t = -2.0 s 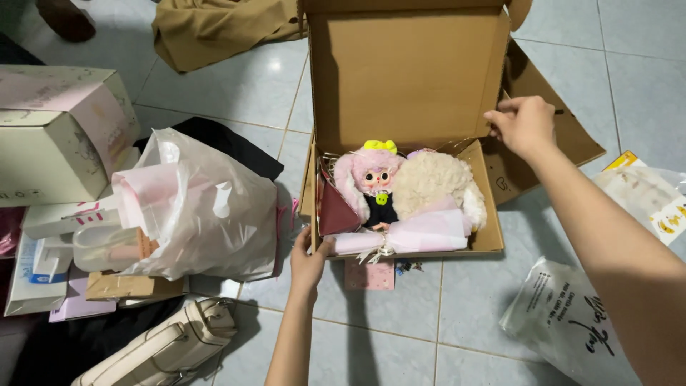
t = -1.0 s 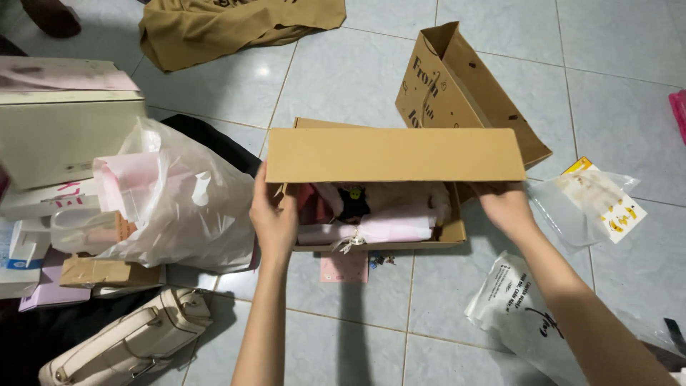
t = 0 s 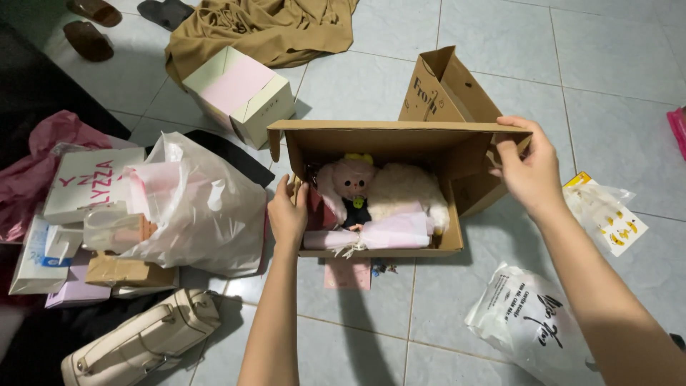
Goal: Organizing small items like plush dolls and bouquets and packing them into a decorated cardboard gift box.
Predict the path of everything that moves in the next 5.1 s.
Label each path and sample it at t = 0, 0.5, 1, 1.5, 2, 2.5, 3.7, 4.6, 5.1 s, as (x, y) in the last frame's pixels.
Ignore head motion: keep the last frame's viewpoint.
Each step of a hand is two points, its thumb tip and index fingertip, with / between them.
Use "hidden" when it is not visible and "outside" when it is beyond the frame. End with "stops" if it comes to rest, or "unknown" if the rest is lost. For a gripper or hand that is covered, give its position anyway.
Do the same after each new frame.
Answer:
decorated cardboard gift box: (386, 189) (381, 183) (382, 197) (375, 207) (373, 215) (371, 217) (371, 209) (376, 199) (376, 183)
left hand: (303, 185)/(286, 175) (295, 176)/(292, 182) (295, 193)/(287, 186) (283, 232)/(256, 194) (280, 256)/(277, 231) (289, 277)/(288, 242) (305, 274)/(295, 244) (311, 253)/(291, 217) (302, 230)/(288, 197)
right hand: (502, 141)/(500, 122) (497, 141)/(495, 122) (500, 183)/(498, 159) (488, 228)/(487, 205) (474, 258)/(470, 232) (460, 285)/(456, 254) (451, 270)/(452, 248) (446, 245)/(454, 217) (465, 222)/(463, 195)

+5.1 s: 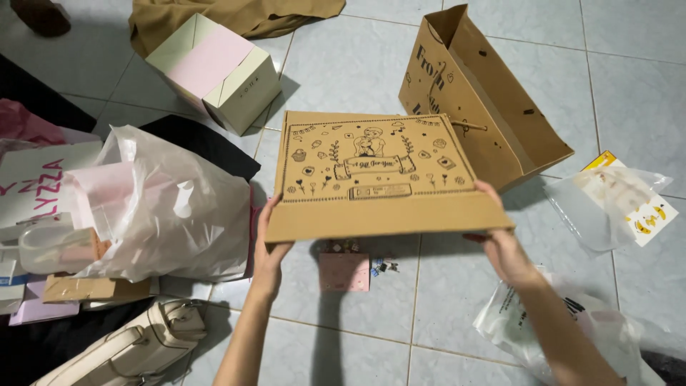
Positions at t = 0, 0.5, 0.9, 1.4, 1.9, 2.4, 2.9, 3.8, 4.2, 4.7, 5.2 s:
decorated cardboard gift box: (377, 176) (397, 176) (426, 286) (387, 358) (380, 338) (385, 354) (377, 359) (388, 367) (387, 365) (386, 376) (387, 370)
left hand: (293, 235)/(276, 195) (265, 173)/(270, 157) (263, 269)/(281, 249) (258, 346)/(265, 329) outside/(294, 383) outside/(408, 348) outside/(399, 361) (264, 358)/(271, 347) (260, 349)/(268, 348) (259, 356)/(268, 348) (258, 359)/(272, 347)
right hand: (481, 218)/(478, 185) (532, 146)/(506, 141) (620, 237)/(563, 235) (511, 315)/(487, 333) (502, 310)/(489, 297) (504, 311)/(482, 309) (505, 316)/(484, 298) (530, 323)/(507, 311) outside/(505, 371) outside/(386, 362) outside

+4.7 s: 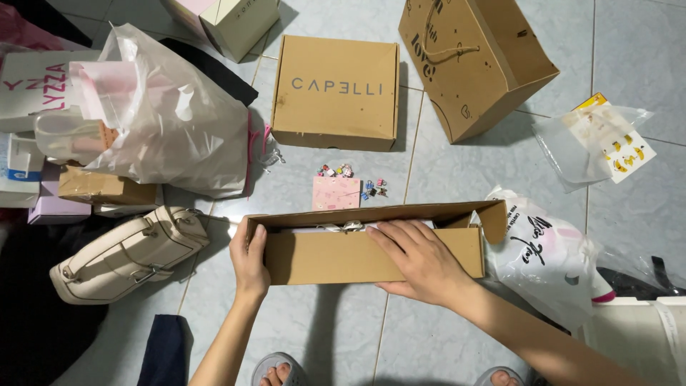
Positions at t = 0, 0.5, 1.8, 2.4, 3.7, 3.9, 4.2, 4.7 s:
left hand: (262, 226)/(269, 226) (260, 229)/(273, 226) (239, 244)/(273, 212) (250, 245)/(274, 214) (255, 245)/(272, 220) (252, 245)/(271, 217) (248, 238)/(259, 210) (249, 251)/(257, 210)
right hand: (381, 286)/(372, 230) (404, 293)/(410, 261) (460, 272)/(474, 209) (510, 224)/(476, 204) (512, 208)/(473, 201) (506, 206)/(471, 200) (507, 201)/(472, 196) (507, 194)/(470, 193)

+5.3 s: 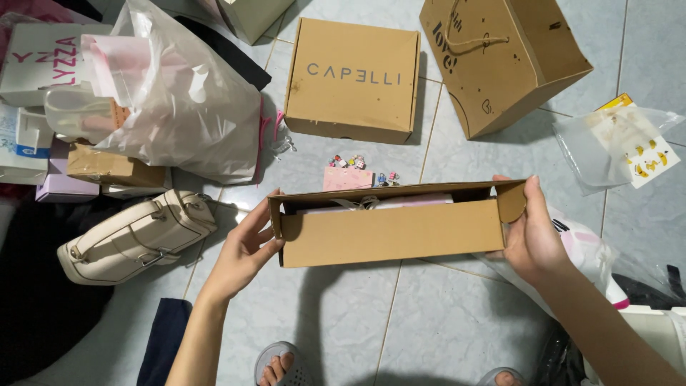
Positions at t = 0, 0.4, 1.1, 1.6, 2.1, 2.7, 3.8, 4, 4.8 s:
left hand: (283, 242)/(276, 192) (281, 241)/(273, 189) (279, 239)/(269, 187) (271, 243)/(267, 185) (272, 233)/(272, 187) (266, 217)/(279, 211) (349, 264)/(340, 205) (349, 257)/(353, 210) (370, 261)/(387, 213)
right hand: (537, 181)/(492, 182) (534, 175)/(489, 177) (527, 168)/(486, 175) (527, 171)/(483, 174) (528, 167)/(487, 173) (514, 199)/(493, 186) (449, 255)/(439, 209) (449, 251)/(438, 211) (410, 258)/(394, 216)

